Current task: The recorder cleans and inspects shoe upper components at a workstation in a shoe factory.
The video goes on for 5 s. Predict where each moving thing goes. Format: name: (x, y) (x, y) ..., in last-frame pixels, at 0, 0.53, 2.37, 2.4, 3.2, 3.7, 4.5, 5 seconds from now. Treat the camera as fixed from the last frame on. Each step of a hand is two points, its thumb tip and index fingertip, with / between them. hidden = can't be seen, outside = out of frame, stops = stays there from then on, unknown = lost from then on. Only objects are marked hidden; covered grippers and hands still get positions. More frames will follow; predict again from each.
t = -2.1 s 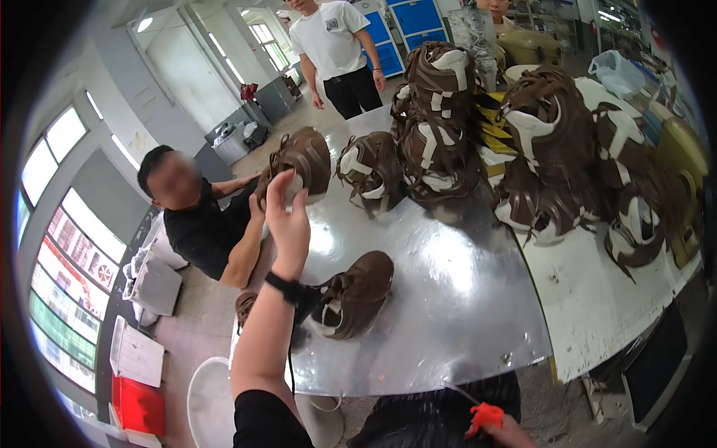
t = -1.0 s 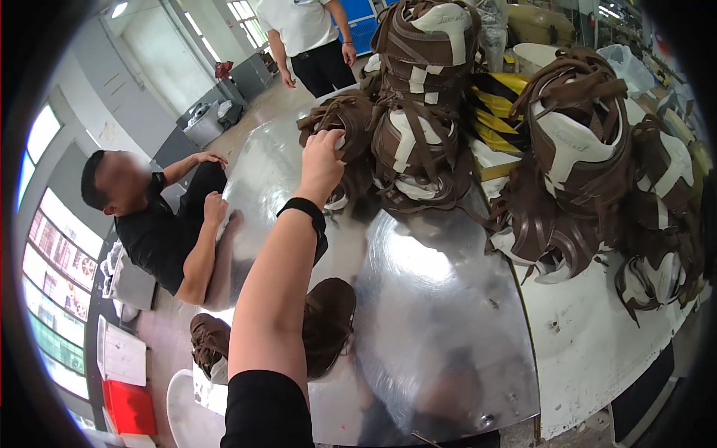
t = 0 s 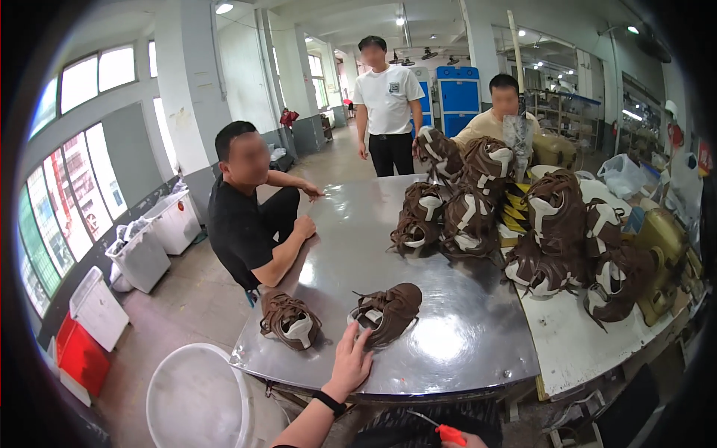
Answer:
brown shoe upper: (290, 319) (290, 319) (290, 319) (290, 319) (284, 315) (364, 325) stops
red air blow gun: (450, 435) (451, 431) (471, 434) (469, 435) (458, 429) (468, 431) (406, 380) (432, 387)
left hand: (372, 355)/(368, 331) (365, 348)/(371, 329) (363, 336)/(364, 310) (335, 337)/(333, 313) (322, 331)/(306, 321) (338, 322)/(347, 319) stops
right hand: (445, 441)/(445, 433) (449, 436)/(454, 432) (466, 446)/(456, 440) (467, 447)/(456, 440) (456, 435)/(452, 435) (467, 443)/(465, 424) (407, 391)/(420, 387) (429, 395)/(426, 399)

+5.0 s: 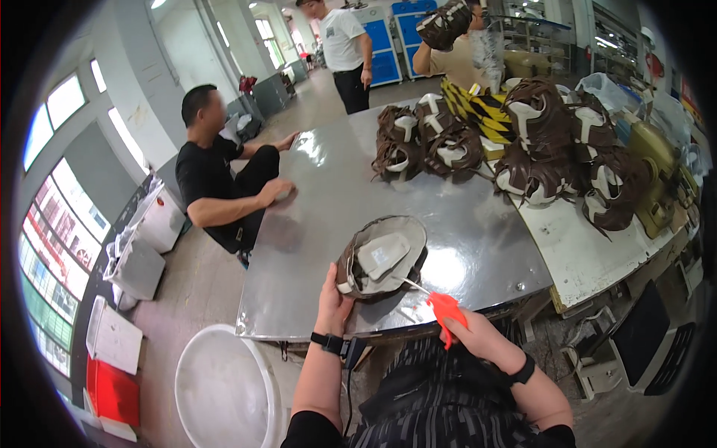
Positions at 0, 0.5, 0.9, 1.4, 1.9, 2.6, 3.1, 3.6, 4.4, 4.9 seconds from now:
brown shoe upper: (364, 258) (359, 240) (331, 213) (422, 267) (422, 271) (420, 267) (420, 269) (424, 275) (425, 261) (522, 219)
brown shoe upper: (387, 256) (371, 250) (357, 245) stops
red air blow gun: (446, 311) (486, 330) (488, 331) (506, 329) (483, 312) (468, 286) (467, 359) stops
left hand: (331, 262)/(347, 257) (358, 265)/(355, 256) (321, 244)/(321, 230) (380, 271)/(394, 270) (377, 276)/(392, 278) (372, 269)/(395, 284) (369, 270)/(390, 278) (378, 278)/(392, 274) (420, 318)/(413, 292) (390, 312)/(394, 307)
right hand: (445, 321)/(443, 326) (487, 337)/(479, 342) (488, 338)/(480, 340) (507, 339)/(498, 334) (481, 320)/(487, 324) (468, 297)/(471, 299) (469, 361)/(468, 365) (426, 317)/(426, 311) (468, 325)/(467, 304) (542, 270)/(542, 276)

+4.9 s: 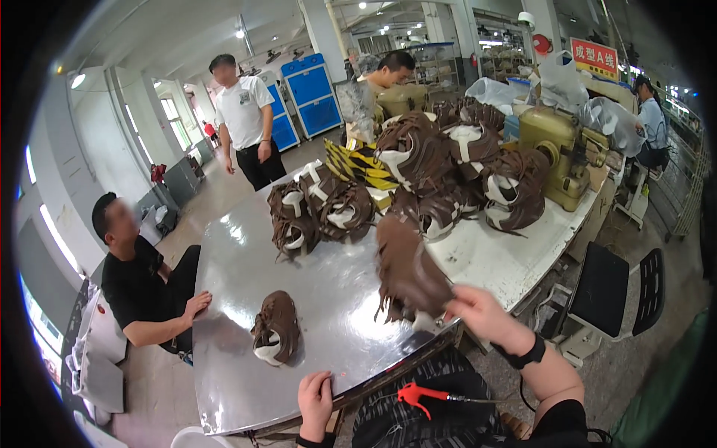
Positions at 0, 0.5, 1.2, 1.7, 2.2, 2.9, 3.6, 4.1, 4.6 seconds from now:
brown shoe upper: (410, 267) (470, 134) (470, 128) (470, 128) (470, 128) hidden hidden hidden hidden
brown shoe upper: (277, 327) (277, 327) (277, 322) (246, 221) (285, 193) (282, 206) hidden hidden hidden
large white plastic tub: (199, 440) (199, 440) (199, 440) (199, 440) (199, 440) (199, 440) outside outside outside
left hand: (326, 381)/(328, 376) (329, 377)/(331, 372) (277, 357)/(266, 342) (250, 241)/(239, 242) (301, 217)/(295, 201) (230, 431)/(234, 427) outside outside outside
right hand: (447, 305)/(451, 310) (463, 146)/(456, 149) (477, 284)/(471, 284) (483, 292)/(477, 293) (487, 295)/(480, 297) (488, 278)/(482, 277) (506, 246)/(501, 242) (412, 278)/(407, 273) (357, 341)/(347, 333)

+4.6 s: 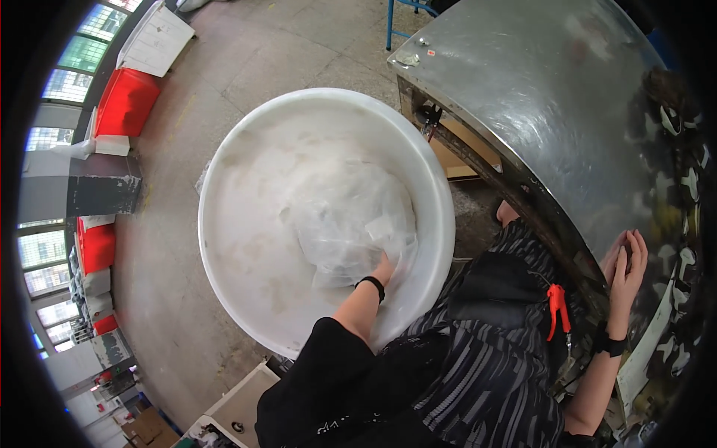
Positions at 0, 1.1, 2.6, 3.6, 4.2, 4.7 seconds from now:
red air blow gun: (557, 306) (557, 306) (557, 306) (552, 299) (550, 319) (581, 329)
clear plastic bag: (354, 224) (360, 222) (523, 249) (513, 277) (535, 304) (517, 280)
left hand: (406, 261)/(380, 251) (379, 251)/(373, 231) (481, 294)/(489, 253) (536, 359)/(547, 340) (532, 374)/(539, 362) (519, 355)/(520, 344)
right hand: (625, 252)/(629, 234) (624, 250)/(628, 234) (585, 259)/(570, 241) (544, 325)/(555, 322) (544, 327)/(555, 318) (569, 340)/(586, 329)

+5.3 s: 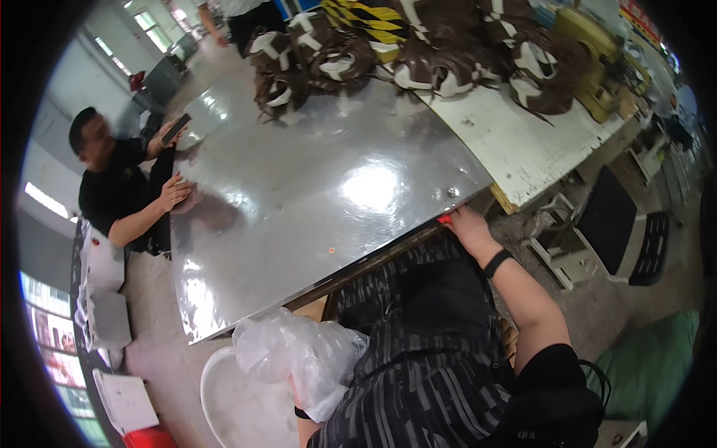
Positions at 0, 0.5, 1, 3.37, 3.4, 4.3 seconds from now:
red air blow gun: (447, 220) (459, 228) stops
clear plastic bag: (298, 356) (340, 326) (330, 374) outside outside outside
clear plastic bag: hidden hidden hidden (259, 386) (259, 386) (208, 412)
left hand: (361, 359)/(368, 352) (326, 360)/(336, 353) (334, 387)/(338, 378) outside outside outside
right hand: (448, 227)/(448, 212) (404, 317)/(384, 271) (359, 352)/(333, 352) (270, 393)/(269, 399) (269, 400)/(268, 409) (223, 398)/(213, 399)

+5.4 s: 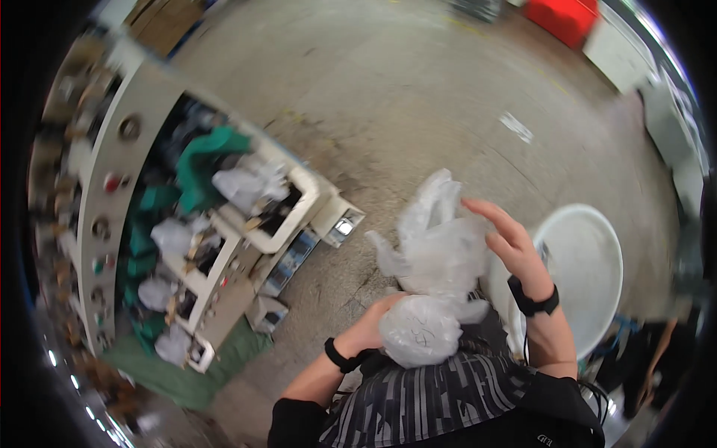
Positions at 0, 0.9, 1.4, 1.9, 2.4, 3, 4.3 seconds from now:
clear plastic bag: (420, 330) (305, 332) (245, 377) (233, 432) (172, 414) (191, 359) hidden
clear plastic bag: (439, 241) (272, 343) (233, 388) (222, 438) (166, 417) (191, 365) hidden
left hand: (418, 329)/(423, 304) (310, 340)/(296, 334) (250, 385)/(241, 382) outside outside (237, 430)/(239, 428) (234, 440)/(237, 438)
right hand: (484, 236)/(469, 210) (322, 323)/(304, 335) (246, 375)/(247, 375) (224, 421)/(228, 426) (172, 409)/(166, 406) (208, 378)/(208, 376) (188, 410)/(189, 411)

